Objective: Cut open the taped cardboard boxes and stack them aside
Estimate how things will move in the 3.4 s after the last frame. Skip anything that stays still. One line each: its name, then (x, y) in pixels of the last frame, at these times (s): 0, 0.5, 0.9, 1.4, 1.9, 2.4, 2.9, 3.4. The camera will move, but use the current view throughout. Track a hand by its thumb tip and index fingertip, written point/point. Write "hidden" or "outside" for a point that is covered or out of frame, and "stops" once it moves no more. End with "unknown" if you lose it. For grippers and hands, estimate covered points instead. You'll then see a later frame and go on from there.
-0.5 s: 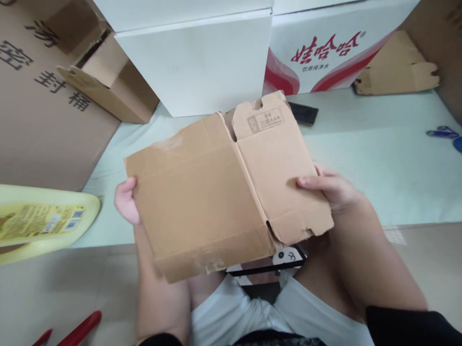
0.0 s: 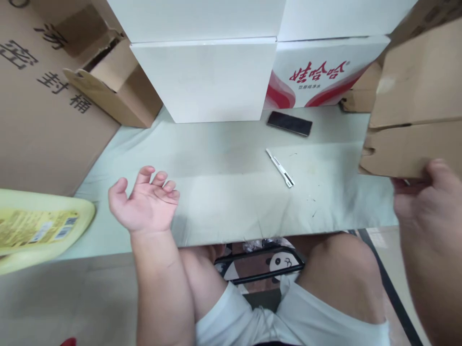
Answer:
brown cardboard box with printed flap: (417, 106) (413, 59) (369, 99) stops
taped brown cardboard box: (117, 85) (117, 85) (117, 85) (117, 85) (120, 94) (192, 207) (212, 216) (219, 207)
left hand: (117, 180)/(145, 173) (122, 176)/(149, 171) (103, 178)/(130, 178) (54, 203)/(73, 201) (18, 216)/(48, 219) (84, 194)/(82, 182) (186, 180)/(163, 175) (194, 194)/(159, 163)
right hand: (414, 167)/(452, 157) (389, 101)/(384, 104) (315, 130)/(316, 131) (169, 140)/(163, 135) (105, 110)/(102, 106) (218, 216)/(206, 233) (259, 275)/(236, 254) (267, 221)/(272, 217)

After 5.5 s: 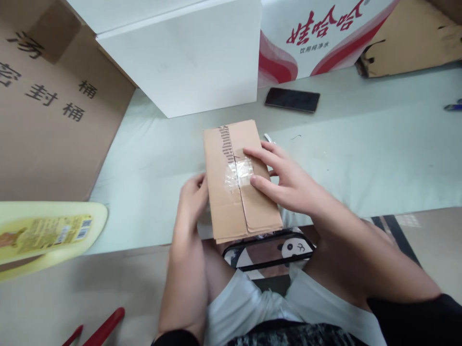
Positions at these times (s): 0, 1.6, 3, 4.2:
silver utility knife: (269, 140) (280, 177) (273, 198) (324, 150)
right hand: (250, 179)/(242, 151) (265, 190)/(255, 174) (261, 195)/(259, 199) (305, 158)/(300, 153)

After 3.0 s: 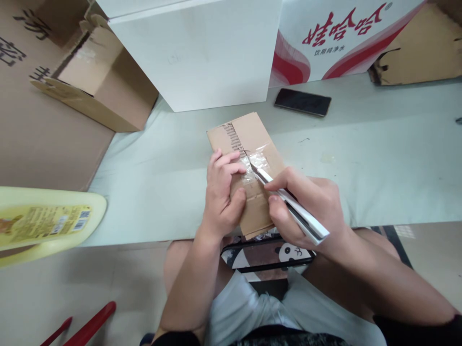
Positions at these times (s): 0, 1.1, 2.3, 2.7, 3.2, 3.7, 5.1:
taped brown cardboard box: (249, 173) (255, 174) (230, 159) (233, 154) (231, 154) (230, 151) (227, 182)
silver utility knife: (287, 200) (342, 154) hidden hidden hidden hidden hidden
left hand: (247, 187)/(249, 174) (243, 185)/(246, 173) (198, 168)/(172, 155) (189, 161)/(170, 156) (177, 160)/(184, 159) (193, 168)/(189, 159) unknown
right hand: (274, 196)/(272, 200) (323, 161)/(316, 155) (277, 165)/(272, 154) (280, 191)/(264, 145) (273, 153)/(270, 144) (279, 149)/(277, 141) (291, 156)/(284, 145)

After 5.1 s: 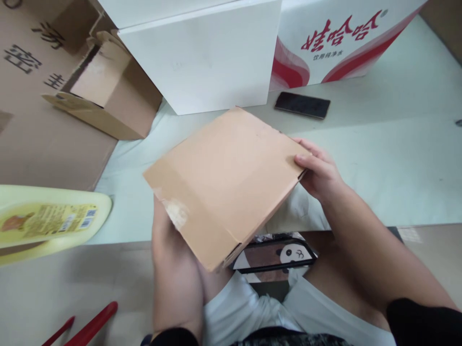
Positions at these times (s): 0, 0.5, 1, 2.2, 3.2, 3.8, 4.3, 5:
taped brown cardboard box: (227, 183) (214, 168) (210, 182) (413, 43) (401, 39) stops
brown cardboard box with loose tape: (108, 89) (108, 89) (108, 89) (108, 89) (108, 89) (108, 89) (108, 89) (151, 112)
right hand: (289, 157)/(283, 147) (269, 165)/(269, 157) (268, 166)/(272, 167) (395, 138)/(404, 140) unknown

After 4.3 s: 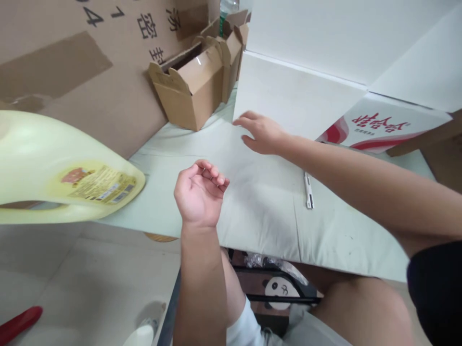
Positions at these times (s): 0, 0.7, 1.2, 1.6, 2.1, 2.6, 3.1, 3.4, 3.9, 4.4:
brown cardboard box with loose tape: (191, 85) (231, 114) (292, 213) (290, 198) (287, 182) (290, 181) (287, 181) (284, 179) (270, 177) (273, 177)
left hand: (197, 161)/(206, 169) (167, 179)/(170, 189) (275, 174)/(259, 153) (278, 178)/(258, 153) (259, 179)/(254, 155) (282, 182)/(264, 160) (284, 179)/(262, 155) (284, 176)/(270, 156) (263, 169)/(257, 155) (273, 172)/(267, 163)
right hand: (245, 137)/(231, 125) (272, 133)/(262, 132) (405, 265)/(396, 272) (368, 252)/(358, 233) (370, 215)/(374, 206) (344, 202)/(360, 186) (369, 206)/(343, 198) (345, 205)/(340, 189) (335, 192)/(325, 187) (337, 208)/(328, 179)

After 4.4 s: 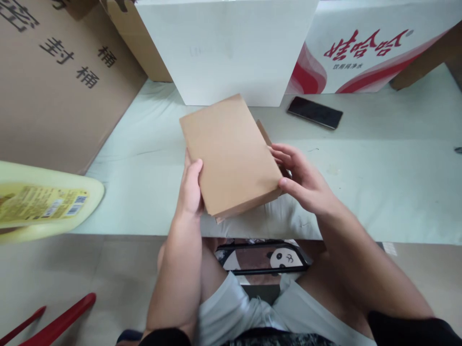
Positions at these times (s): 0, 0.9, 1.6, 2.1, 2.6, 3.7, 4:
brown cardboard box with loose tape: (231, 159) (263, 161) (245, 171) (244, 172) (246, 168) (231, 173) (232, 169)
left hand: (200, 158)/(206, 146) (225, 164)/(215, 153) (220, 187)/(219, 167) (219, 181)/(219, 167) (262, 223)/(277, 201) (232, 204)/(222, 159) (235, 213)/(228, 152)
right hand: (273, 185)/(268, 150) (290, 181)/(283, 176) (271, 196)/(258, 182) (289, 194)/(269, 179) (275, 197)/(255, 184) (242, 247)/(226, 203) (254, 215)/(232, 200)

